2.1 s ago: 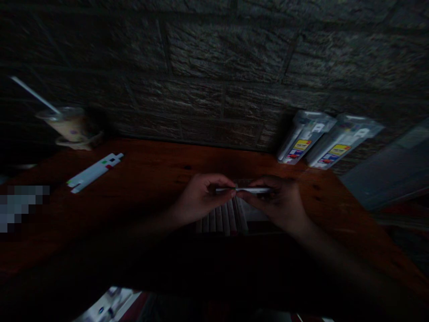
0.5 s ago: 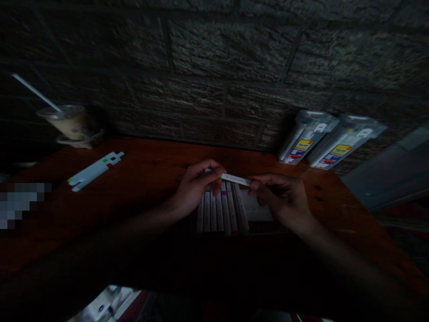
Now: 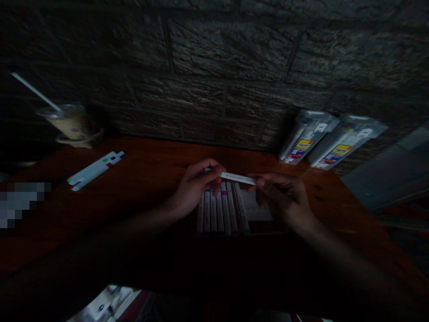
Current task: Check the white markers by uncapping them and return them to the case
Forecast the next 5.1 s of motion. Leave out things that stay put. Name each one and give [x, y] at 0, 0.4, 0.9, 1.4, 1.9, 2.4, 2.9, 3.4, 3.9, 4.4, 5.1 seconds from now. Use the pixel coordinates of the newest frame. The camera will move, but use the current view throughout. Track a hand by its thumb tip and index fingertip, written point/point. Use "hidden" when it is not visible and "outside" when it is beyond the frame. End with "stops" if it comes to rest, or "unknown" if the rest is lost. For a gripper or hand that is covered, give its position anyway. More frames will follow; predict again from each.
right hand: [256, 179]/[250, 186] [258, 177]/[250, 182] [259, 176]/[250, 179] [259, 175]/[251, 181] [259, 174]/[250, 183] [259, 174]/[251, 181] [256, 175]/[249, 181] [257, 175]/[249, 175] [259, 174]/[251, 178] [262, 172]/[251, 171] [261, 172]/[252, 172]

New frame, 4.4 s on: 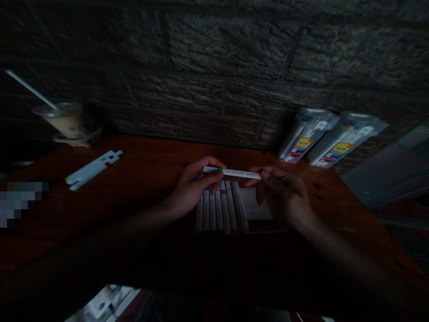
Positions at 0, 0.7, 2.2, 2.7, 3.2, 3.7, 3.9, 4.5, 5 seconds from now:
white marker with green band: [234, 173] [234, 172] [242, 188] [242, 180] [234, 173] [231, 167] [231, 166] [228, 169] [241, 193]
left hand: [225, 174]/[224, 172] [225, 173]/[225, 171] [238, 193]/[240, 188] [229, 176]/[237, 176] [218, 165]/[225, 167] [215, 162]/[219, 162] [216, 161]/[217, 158] [217, 157]/[222, 157] [235, 178]/[238, 181]
right hand: [262, 170]/[250, 170] [261, 170]/[251, 170] [241, 192]/[243, 189] [247, 183]/[242, 179] [255, 176]/[247, 173] [251, 177]/[249, 174] [251, 178]/[250, 174] [244, 186]/[244, 183] [240, 194]/[232, 188]

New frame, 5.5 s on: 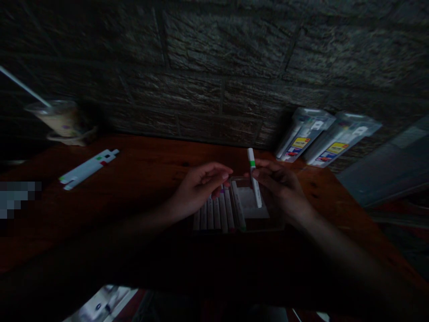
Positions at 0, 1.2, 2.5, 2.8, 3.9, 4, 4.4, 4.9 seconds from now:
white marker with green band: [255, 178] [253, 185] [244, 204] [241, 202] [237, 195] [238, 189] [247, 172] [246, 197]
left hand: [230, 174]/[233, 174] [233, 185]/[236, 184] [240, 210]/[248, 204] [238, 208]/[245, 199] [235, 202]/[239, 193] [233, 195]/[234, 185] [227, 174]/[222, 168] [232, 193]/[234, 187]
right hand: [252, 173]/[250, 162] [249, 179]/[248, 162] [240, 199]/[232, 189] [240, 197]/[231, 187] [240, 194]/[231, 185] [240, 193]/[233, 185] [253, 175]/[256, 171] [243, 205]/[246, 196]

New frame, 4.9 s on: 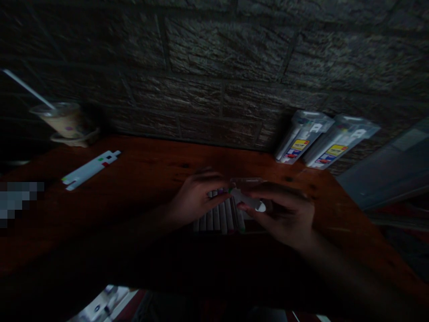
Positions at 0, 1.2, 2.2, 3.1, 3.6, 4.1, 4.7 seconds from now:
white marker with green band: [245, 199] [239, 198] [237, 195] [245, 206] [248, 205] [235, 180] [247, 184]
left hand: [231, 194]/[234, 188] [241, 208]/[246, 195] [237, 200]/[241, 188] [235, 202]/[238, 196] [234, 199]/[238, 195] [224, 170]/[226, 165] [236, 192]/[239, 177]
right hand: [242, 206]/[244, 197] [239, 196]/[232, 191] [239, 197]/[233, 190] [243, 213]/[245, 205] [244, 208]/[250, 201] [244, 186]/[245, 189] [243, 194]/[241, 184]

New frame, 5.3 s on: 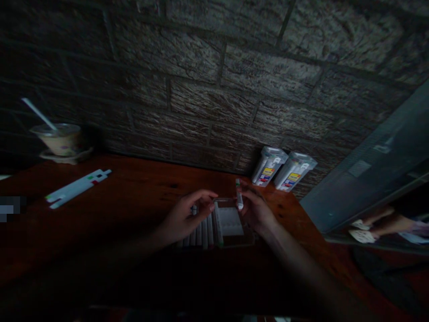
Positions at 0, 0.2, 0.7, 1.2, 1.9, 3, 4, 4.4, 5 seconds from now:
white marker with green band: [239, 194] [241, 194] [240, 194] [237, 195] [233, 207] [229, 213] [223, 212] [225, 217] [223, 214]
left hand: [213, 205]/[217, 198] [214, 209]/[219, 201] [213, 212]/[220, 204] [213, 215]/[221, 207] [221, 257]/[219, 255] [217, 251]/[219, 249] [221, 256]/[223, 257] [215, 229]/[217, 232] [223, 252]/[227, 250]
right hand: [237, 188]/[238, 181] [239, 189]/[238, 178] [239, 189]/[238, 179] [236, 191]/[238, 178] [231, 195]/[231, 184] [227, 196]/[229, 189] [222, 202]/[223, 194] stops

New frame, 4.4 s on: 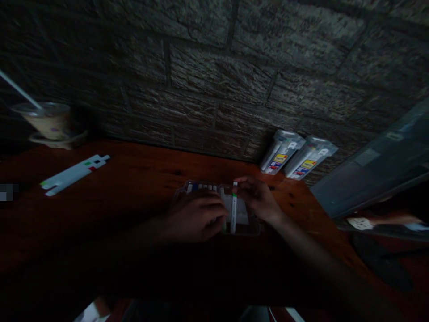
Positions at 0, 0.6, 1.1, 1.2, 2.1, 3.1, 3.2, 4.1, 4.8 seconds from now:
left hand: [225, 220]/[227, 223] [233, 245]/[238, 242] [231, 238]/[237, 238] [232, 237]/[237, 238] [232, 233]/[234, 235] [228, 234]/[230, 238] [228, 233]/[230, 234] [226, 233]/[229, 231] [227, 234]/[231, 230]
right hand: [232, 190]/[234, 184] [232, 189]/[232, 184] [229, 196]/[226, 189] [229, 197]/[225, 190] [228, 200]/[221, 188] [228, 204]/[221, 190] [228, 203]/[220, 189] [229, 206]/[222, 192] [228, 205]/[223, 192]

